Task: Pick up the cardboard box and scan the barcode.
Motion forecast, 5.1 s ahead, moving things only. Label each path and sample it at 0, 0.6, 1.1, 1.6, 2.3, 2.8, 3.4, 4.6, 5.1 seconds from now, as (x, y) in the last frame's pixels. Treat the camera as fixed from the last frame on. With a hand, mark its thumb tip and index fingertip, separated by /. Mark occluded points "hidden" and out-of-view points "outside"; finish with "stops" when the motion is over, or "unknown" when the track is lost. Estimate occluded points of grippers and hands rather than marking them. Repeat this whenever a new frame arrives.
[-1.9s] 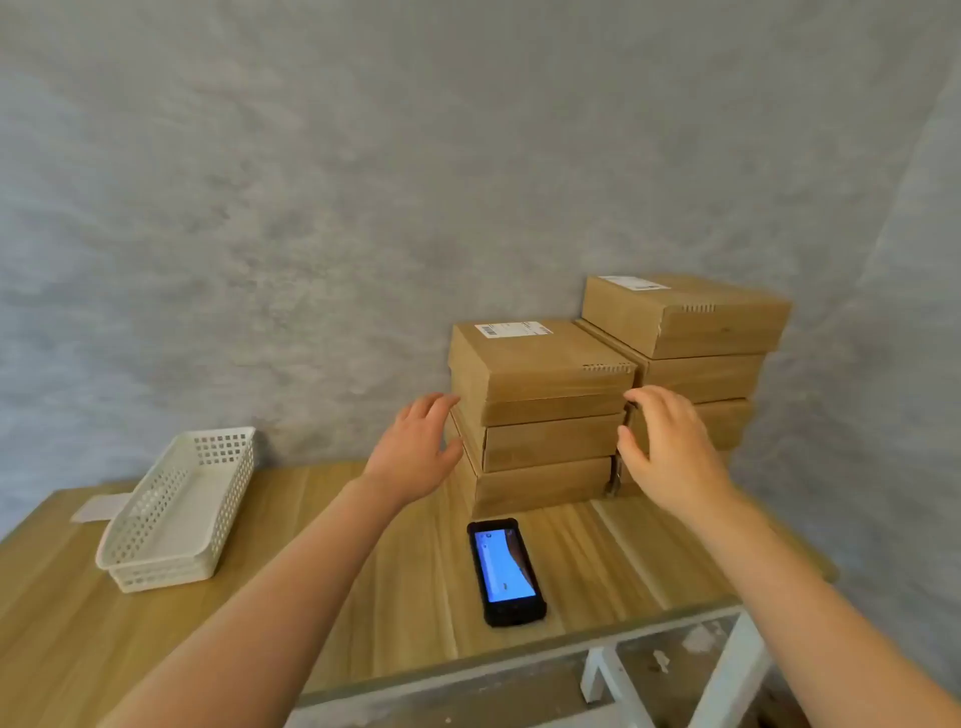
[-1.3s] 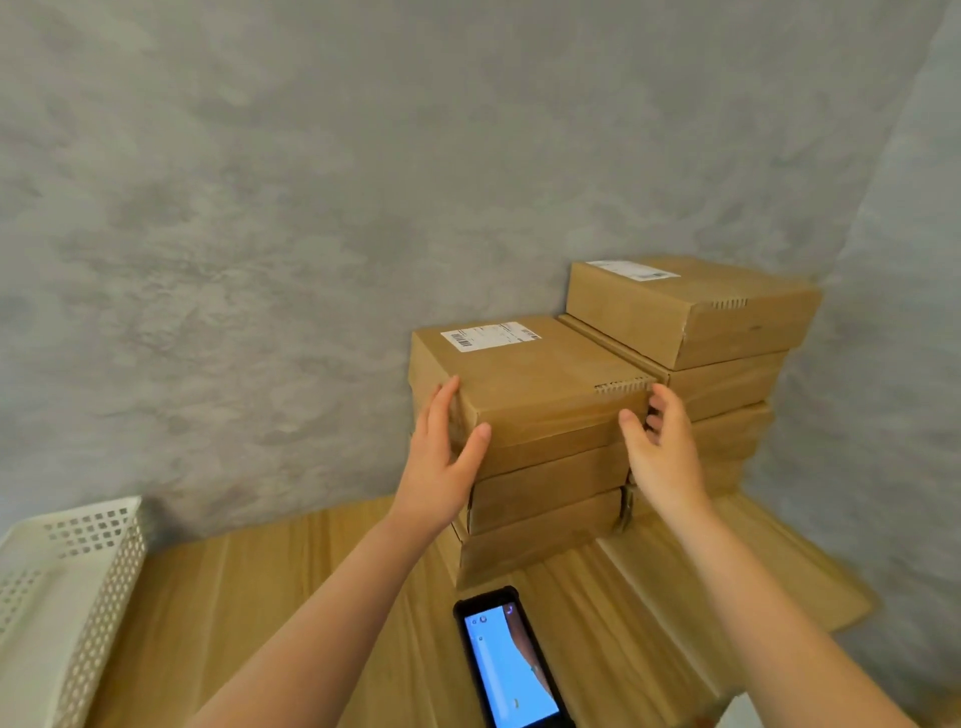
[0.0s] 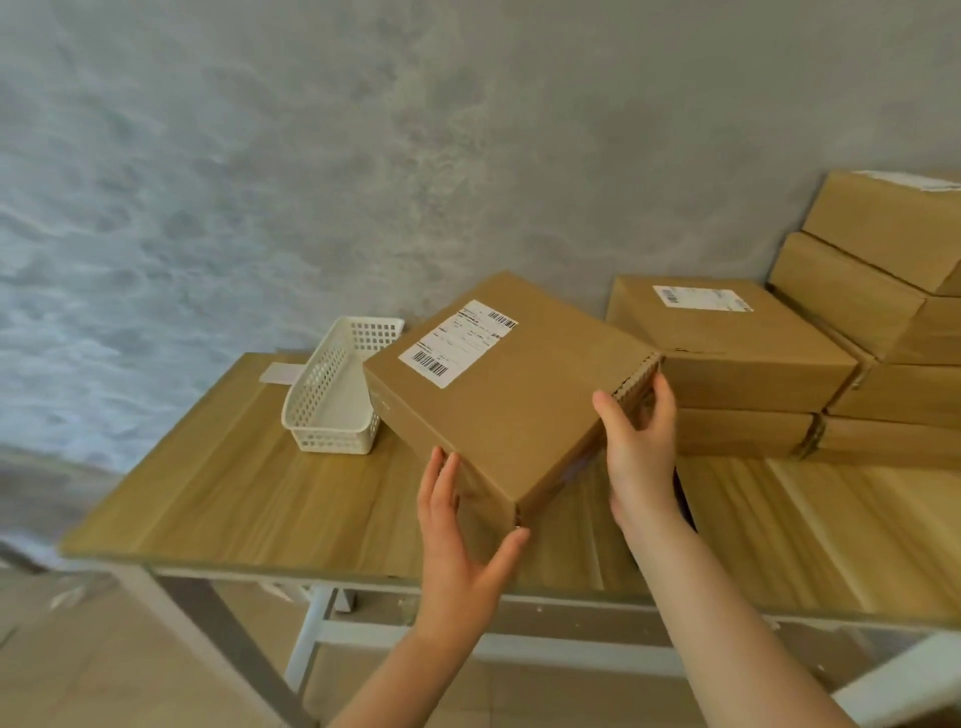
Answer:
brown cardboard box with shipping label: (510, 393) (488, 441) (497, 421) stops
black handheld barcode scanner: (683, 503) (683, 503) (683, 503) (651, 509) (589, 453) (526, 471) (554, 476) (659, 525) hidden
left hand: (522, 521)/(453, 448) (423, 496)/(407, 418) (445, 475)/(424, 408) (433, 463)/(405, 406) (389, 427)/(404, 409) (392, 429)/(402, 410) (398, 430)/(402, 410) (397, 434)/(403, 411) (383, 433)/(386, 398)
right hand: (596, 392)/(653, 371) (564, 401)/(572, 385) (634, 465)/(669, 461) (613, 518)/(676, 495) (560, 478)/(600, 441) (484, 491)/(545, 473) (505, 489)/(580, 483) (622, 523)/(685, 524) (565, 418)/(579, 398)

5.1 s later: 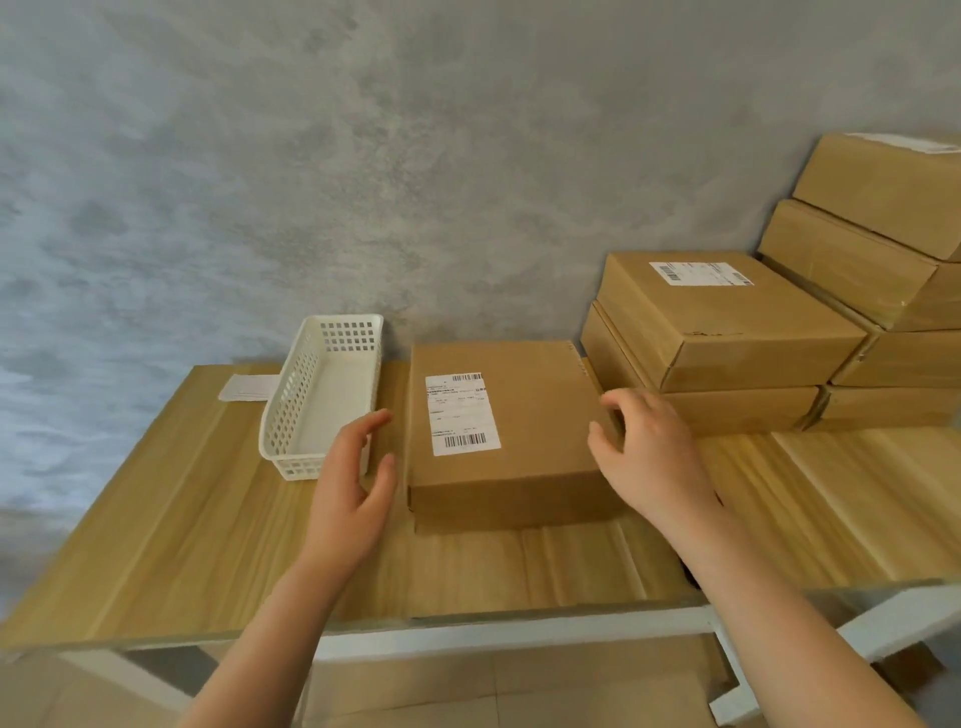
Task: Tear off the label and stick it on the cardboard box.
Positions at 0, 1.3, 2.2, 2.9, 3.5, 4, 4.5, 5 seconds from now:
white sticker label with red stamp: (249, 387) (255, 384) (421, 394) (508, 410) (509, 416) (508, 410) (492, 409) (487, 397)
left hand: (389, 456)/(388, 415) (248, 388)/(252, 394) (394, 397)/(409, 392) (445, 410)/(460, 414) (457, 432)/(461, 434) (459, 428)/(465, 428) (484, 413)/(494, 411) (480, 403)/(490, 402)
right hand: (593, 419)/(603, 394) (370, 407)/(373, 405) (432, 385)/(434, 379) (542, 411)/(532, 402) (538, 415)/(529, 407) (534, 412)/(536, 393) (496, 420)/(488, 406) (492, 402)/(484, 401)

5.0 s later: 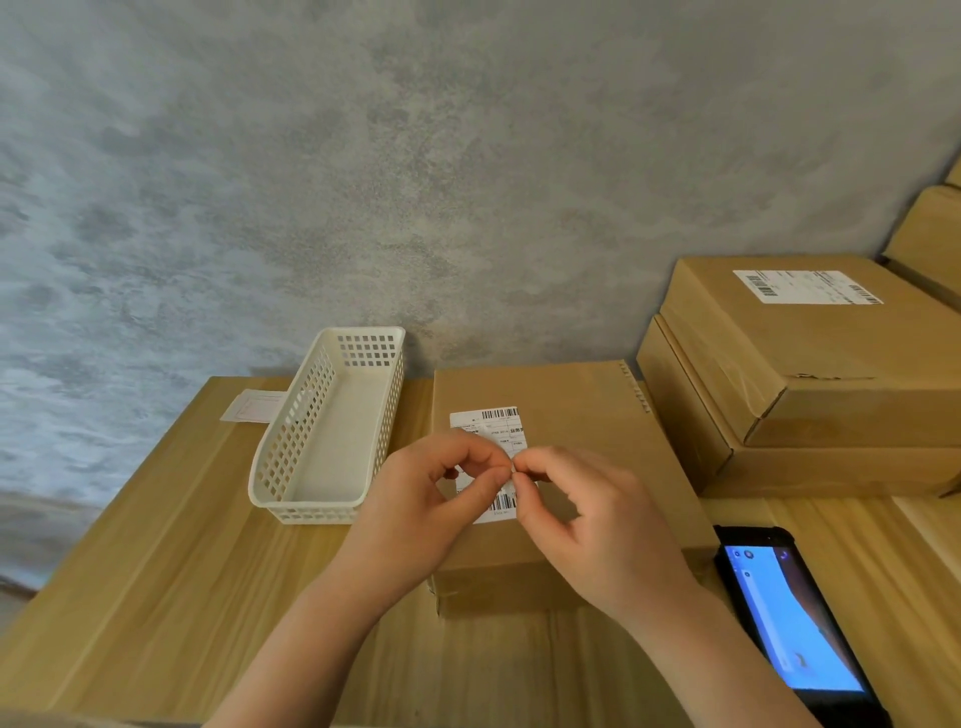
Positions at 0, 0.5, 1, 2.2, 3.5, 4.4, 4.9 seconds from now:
white sticker label with red stamp: (512, 468) (514, 452) (515, 436) (498, 465) (540, 414) (595, 444) (622, 495)
left hand: (504, 471)/(516, 474) (511, 458)/(517, 464) (503, 449)/(510, 452) (463, 461)/(473, 463) (356, 420)/(354, 422) (550, 451)/(545, 477) (581, 481)/(557, 498)
right hand: (518, 476)/(509, 469) (522, 459)/(511, 461) (523, 438)/(521, 417) (464, 459)/(471, 453) (568, 412)/(558, 417) (640, 449)/(647, 448) (660, 494)/(690, 524)

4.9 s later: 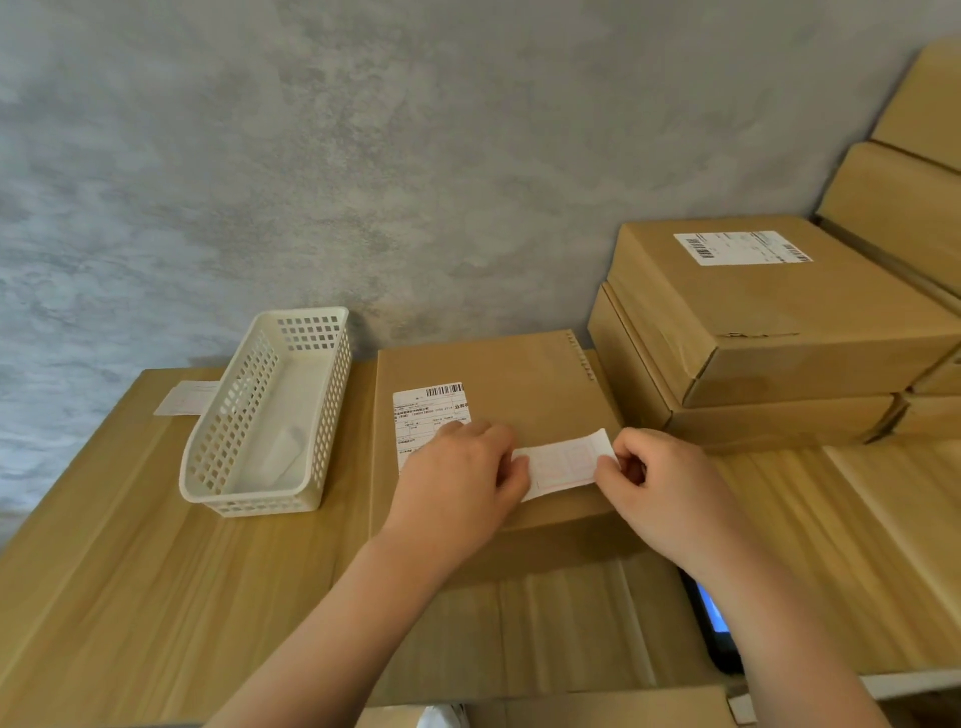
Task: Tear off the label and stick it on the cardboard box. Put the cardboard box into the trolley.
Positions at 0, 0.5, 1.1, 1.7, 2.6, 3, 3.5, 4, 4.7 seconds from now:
brown cardboard box with shipping label: (499, 447) (499, 447) (499, 447) (503, 453) (248, 341) outside outside outside outside
white sticker label with red stamp: (562, 464) (557, 470) (561, 470) (556, 468) (386, 413) outside outside outside outside
left hand: (522, 452)/(498, 471) (526, 456)/(504, 456) (513, 507)/(526, 471) (412, 490)/(383, 463) (115, 460)/(154, 408) outside outside outside outside
right hand: (600, 460)/(627, 487) (590, 470)/(621, 482) (604, 497)/(589, 439) (614, 454)/(600, 457) (391, 375)/(410, 361) outside outside outside outside

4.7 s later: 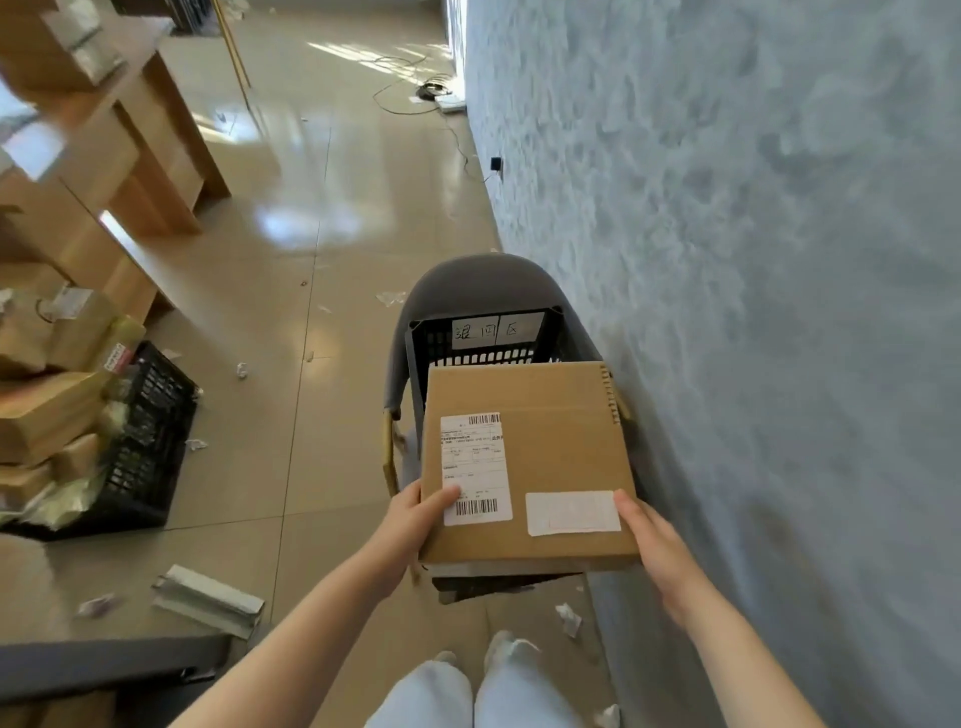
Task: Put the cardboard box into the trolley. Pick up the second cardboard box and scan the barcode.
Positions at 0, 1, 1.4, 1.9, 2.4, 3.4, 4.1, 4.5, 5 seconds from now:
brown cardboard box with shipping label: (526, 465) (494, 408) (491, 414) (490, 403) (490, 403) hidden hidden hidden hidden
white sticker label with red stamp: (574, 512) (519, 439) (518, 443) (522, 428) (522, 428) hidden hidden hidden hidden
left hand: (461, 487)/(455, 482) (456, 425)/(434, 424) (454, 432)/(432, 432) (484, 416)/(470, 393) (530, 451)/(544, 431) unknown
right hand: (614, 490)/(601, 495) (540, 415)/(544, 418) (538, 419)/(539, 418) (548, 411)/(555, 399) (634, 480)/(643, 455) unknown

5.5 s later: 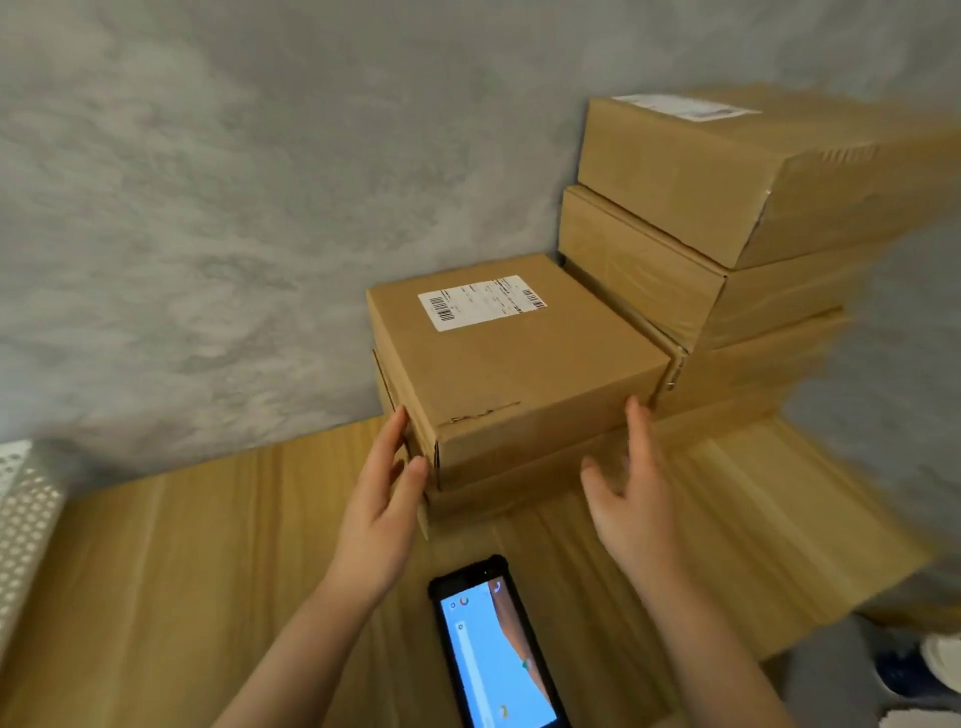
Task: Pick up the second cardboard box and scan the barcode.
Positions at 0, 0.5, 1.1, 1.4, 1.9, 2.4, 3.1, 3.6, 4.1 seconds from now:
brown cardboard box with shipping label: (514, 363) (500, 373) (377, 445) (299, 496) (236, 581) stops
black handheld barcode scanner: (495, 660) (495, 660) (495, 660) (495, 660) (495, 660) (495, 660) (488, 632) outside outside
left hand: (420, 452)/(404, 405) (396, 440)/(363, 407) (348, 648)/(286, 557) (121, 696)/(74, 643) outside/(3, 682) outside/(1, 668) outside/(18, 669) outside/(17, 669) outside/(17, 669)
right hand: (582, 458)/(630, 392) (582, 436)/(631, 387) (429, 447)/(507, 387) (376, 476)/(411, 415) (348, 522)/(355, 479) (440, 610)/(495, 546) (440, 702)/(512, 578) outside/(299, 698) outside/(311, 698)

